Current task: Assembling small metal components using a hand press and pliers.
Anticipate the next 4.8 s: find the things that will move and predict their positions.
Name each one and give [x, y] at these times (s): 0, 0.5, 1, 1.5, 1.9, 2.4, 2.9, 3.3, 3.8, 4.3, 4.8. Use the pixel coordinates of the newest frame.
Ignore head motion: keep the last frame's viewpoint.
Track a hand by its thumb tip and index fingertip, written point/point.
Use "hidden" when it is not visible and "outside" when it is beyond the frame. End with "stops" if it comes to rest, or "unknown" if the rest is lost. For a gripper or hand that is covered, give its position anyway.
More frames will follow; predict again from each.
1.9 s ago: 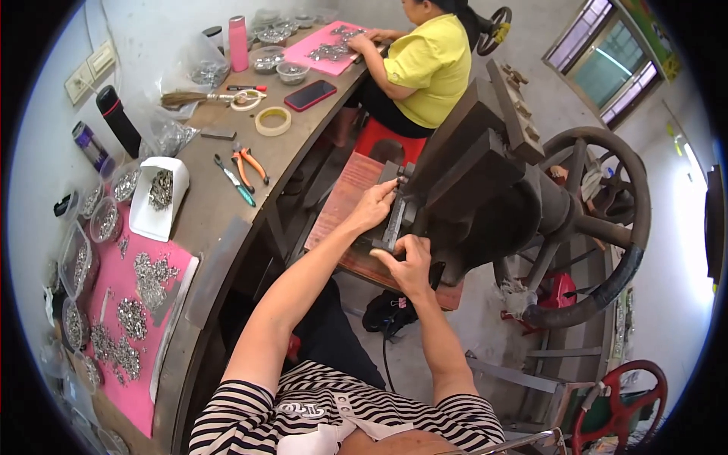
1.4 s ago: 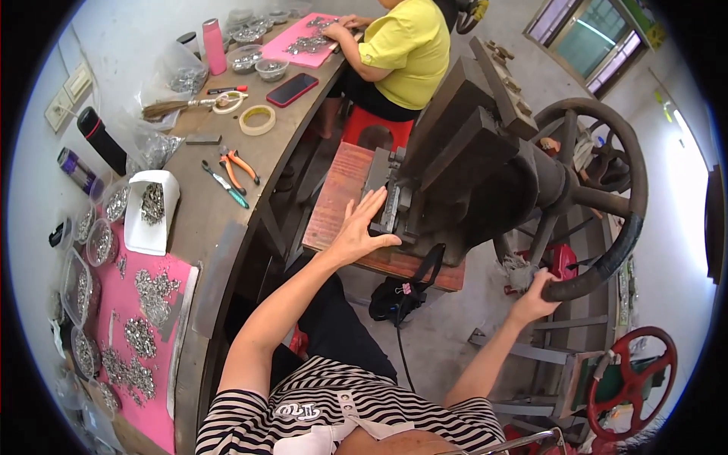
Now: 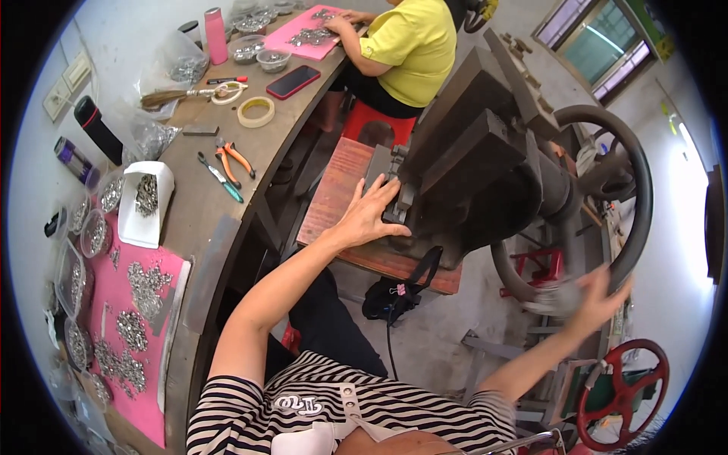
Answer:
dark hinged metal jig: [395, 205] [401, 205] [371, 223] [209, 302] [180, 340] [180, 337] [180, 345] [173, 352] stops
left hand: [407, 235]/[396, 180] [398, 182]/[409, 159] [359, 229]/[361, 213] [212, 315]/[196, 306] [186, 350]/[174, 344] [188, 344]/[174, 339] [177, 412]/[177, 401] [181, 366]/[167, 365] [182, 360]/[164, 353] [179, 364]/[166, 353] [180, 353]/[168, 350]
right hand: [603, 266]/[627, 258] [650, 194]/[672, 184] [407, 269]/[422, 216] [244, 278]/[222, 266] [203, 323]/[178, 309] [199, 328]/[173, 305] [197, 330]/[180, 313] [190, 321]/[176, 313] [182, 314]/[179, 316] [179, 308]/[180, 306] [179, 308]/[181, 306]

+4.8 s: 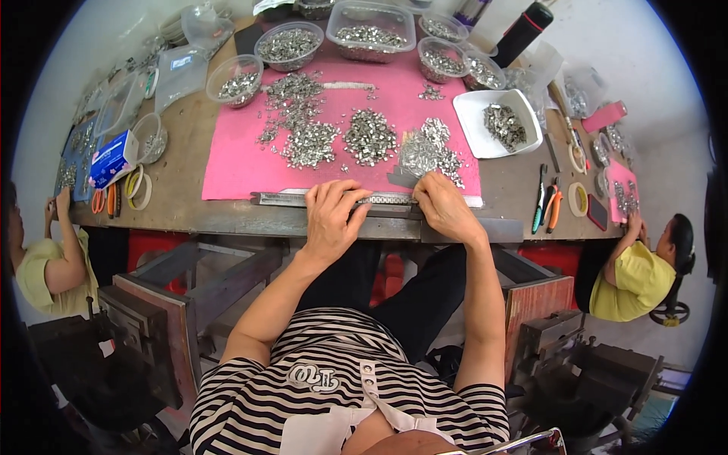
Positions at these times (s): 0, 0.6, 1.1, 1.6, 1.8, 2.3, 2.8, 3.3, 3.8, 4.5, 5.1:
orange-handled pliers: [553, 204] [553, 204] [553, 204] [553, 204] [552, 191] [574, 212] [561, 245] [508, 236] [493, 221] stops
small silver link piece: hidden hidden hidden [444, 226] [445, 221] [437, 202] [465, 200] [463, 198] [463, 198] [469, 203] [468, 204]
left hand: [367, 206]/[367, 190] [363, 199]/[364, 191] [396, 209]/[397, 200] [439, 227]/[442, 230] [440, 223]/[443, 224] [432, 207]/[435, 204] [459, 197]/[460, 201] [459, 196]/[458, 201] [454, 199]/[455, 193] [459, 202]/[460, 200] [459, 205]/[464, 202]
right hand: [419, 192]/[422, 193] [419, 191]/[421, 193] [429, 204]/[430, 198] [523, 198]/[538, 195] [536, 197]/[548, 193] [564, 209]/[559, 217] [530, 264]/[541, 236] [491, 248]/[492, 228] [487, 242]/[490, 218] [494, 243]/[494, 223] [495, 247]/[491, 223]

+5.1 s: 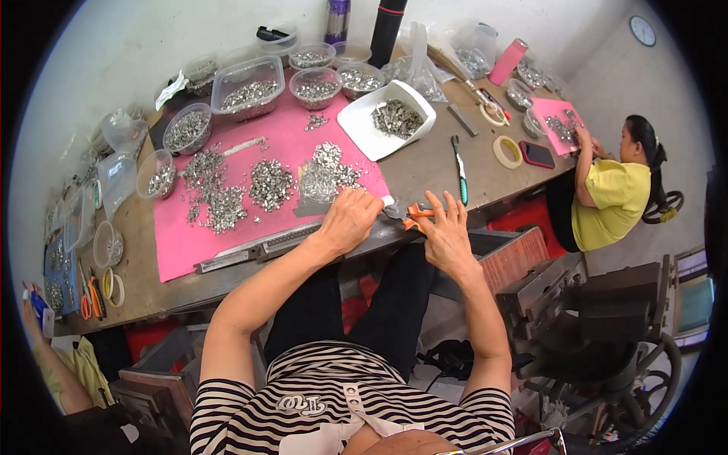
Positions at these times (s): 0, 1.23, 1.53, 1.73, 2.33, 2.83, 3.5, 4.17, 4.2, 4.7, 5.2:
orange-handled pliers: [414, 216] [425, 212] [427, 208] [430, 209] [433, 205] [427, 202] [272, 31] [440, 140] [449, 151] [462, 162] [462, 162]
small silver link piece: [383, 207] [395, 201] [397, 198] [401, 198] [405, 191] [399, 189] [403, 199] [407, 208] stops
left hand: [376, 211]/[378, 206] [390, 204]/[392, 198] [389, 201]/[394, 195] [394, 199]/[398, 194] [401, 191]/[404, 189] [393, 189]/[394, 187] [329, 258]/[330, 254] [326, 261]/[326, 261] [326, 261]/[326, 261] [325, 258]/[328, 255] [321, 264]/[324, 260]
right hand: [432, 234]/[417, 214] [440, 234]/[431, 215] [437, 225]/[434, 215] [441, 223]/[438, 216] [445, 229]/[437, 208] [440, 221]/[434, 207] [296, 60]/[284, 40] [442, 158]/[439, 146] [449, 168]/[448, 156] [428, 189]/[430, 183] [405, 209]/[411, 205]

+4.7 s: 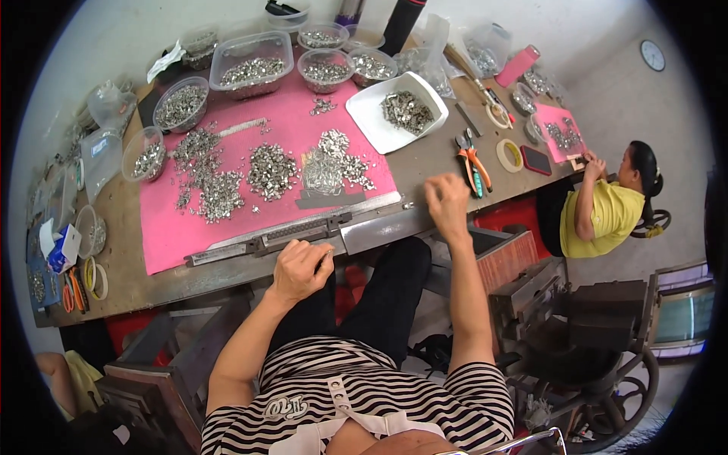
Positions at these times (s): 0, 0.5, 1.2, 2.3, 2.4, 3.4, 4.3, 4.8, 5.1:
small silver link piece: [408, 205] [407, 202] [315, 245] hidden hidden hidden [298, 236] hidden hidden
left hand: [325, 251]/[329, 249] [322, 258]/[325, 254] [313, 247]/[319, 236] [319, 222]/[315, 219] [320, 223]/[316, 218] [301, 242]/[300, 206] [288, 244]/[283, 238] [272, 236]/[271, 225] [270, 237]/[271, 227]
right hand: [432, 185]/[434, 179] [407, 203]/[414, 200] [323, 244]/[317, 237] [333, 216]/[328, 211] [334, 215]/[329, 210] [314, 237]/[312, 225] [310, 237]/[310, 231] [317, 224]/[314, 216] [312, 225]/[308, 218]

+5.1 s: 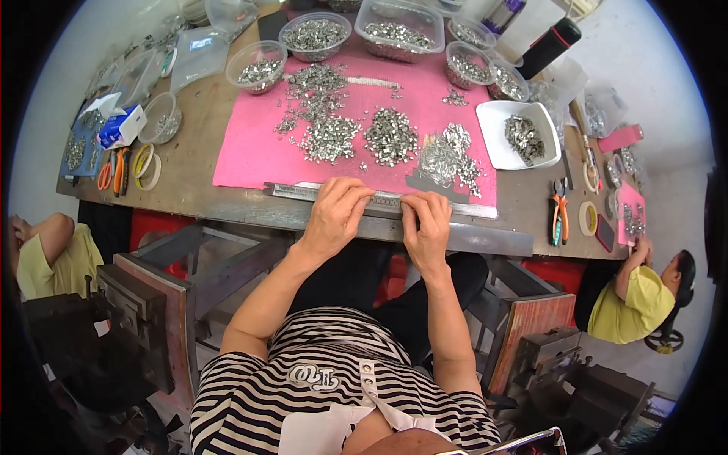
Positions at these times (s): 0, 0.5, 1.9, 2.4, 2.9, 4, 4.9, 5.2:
left hand: [363, 200]/[368, 191] [362, 203]/[368, 193] [362, 203]/[369, 193] [373, 206]/[376, 197] [377, 209]/[381, 200] [379, 201]/[375, 186] [384, 203]/[386, 197] [392, 206]/[396, 200]
right hand: [406, 205]/[406, 197] [411, 208]/[407, 198] [414, 209]/[412, 203] [405, 211]/[405, 199] [397, 206]/[396, 197] [418, 204]/[418, 195] [468, 188]/[469, 183] [455, 182]/[457, 179]

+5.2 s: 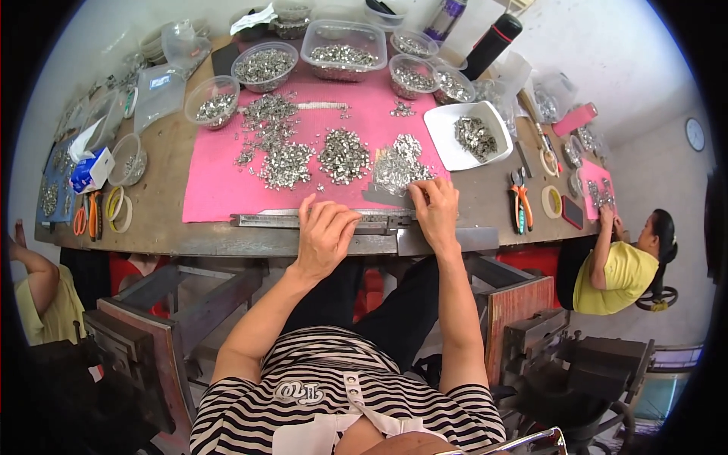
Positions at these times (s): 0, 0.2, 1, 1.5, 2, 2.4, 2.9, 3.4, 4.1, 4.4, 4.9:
dark hinged metal jig: [365, 223] [365, 223] [365, 223] [365, 223] [365, 223] [363, 223] [359, 224] [371, 227] [351, 228] [348, 228] [343, 223]
left hand: [354, 222]/[357, 215] [353, 223]/[356, 215] [362, 220]/[367, 213] [363, 220]/[366, 212] [366, 219]/[368, 211] [353, 225]/[350, 210] [261, 240]/[258, 215] [368, 231]/[374, 211] [363, 235]/[376, 217] [361, 240]/[376, 222] [368, 237]/[370, 207]
right hand: [412, 189]/[414, 186] [410, 187]/[415, 188] [375, 222]/[379, 218] [379, 223]/[378, 217] [383, 220]/[385, 209] [396, 220]/[399, 210] [414, 222]/[422, 208] [407, 229]/[408, 218] [372, 128]/[373, 125] [351, 120]/[356, 119] [384, 192]/[384, 192]

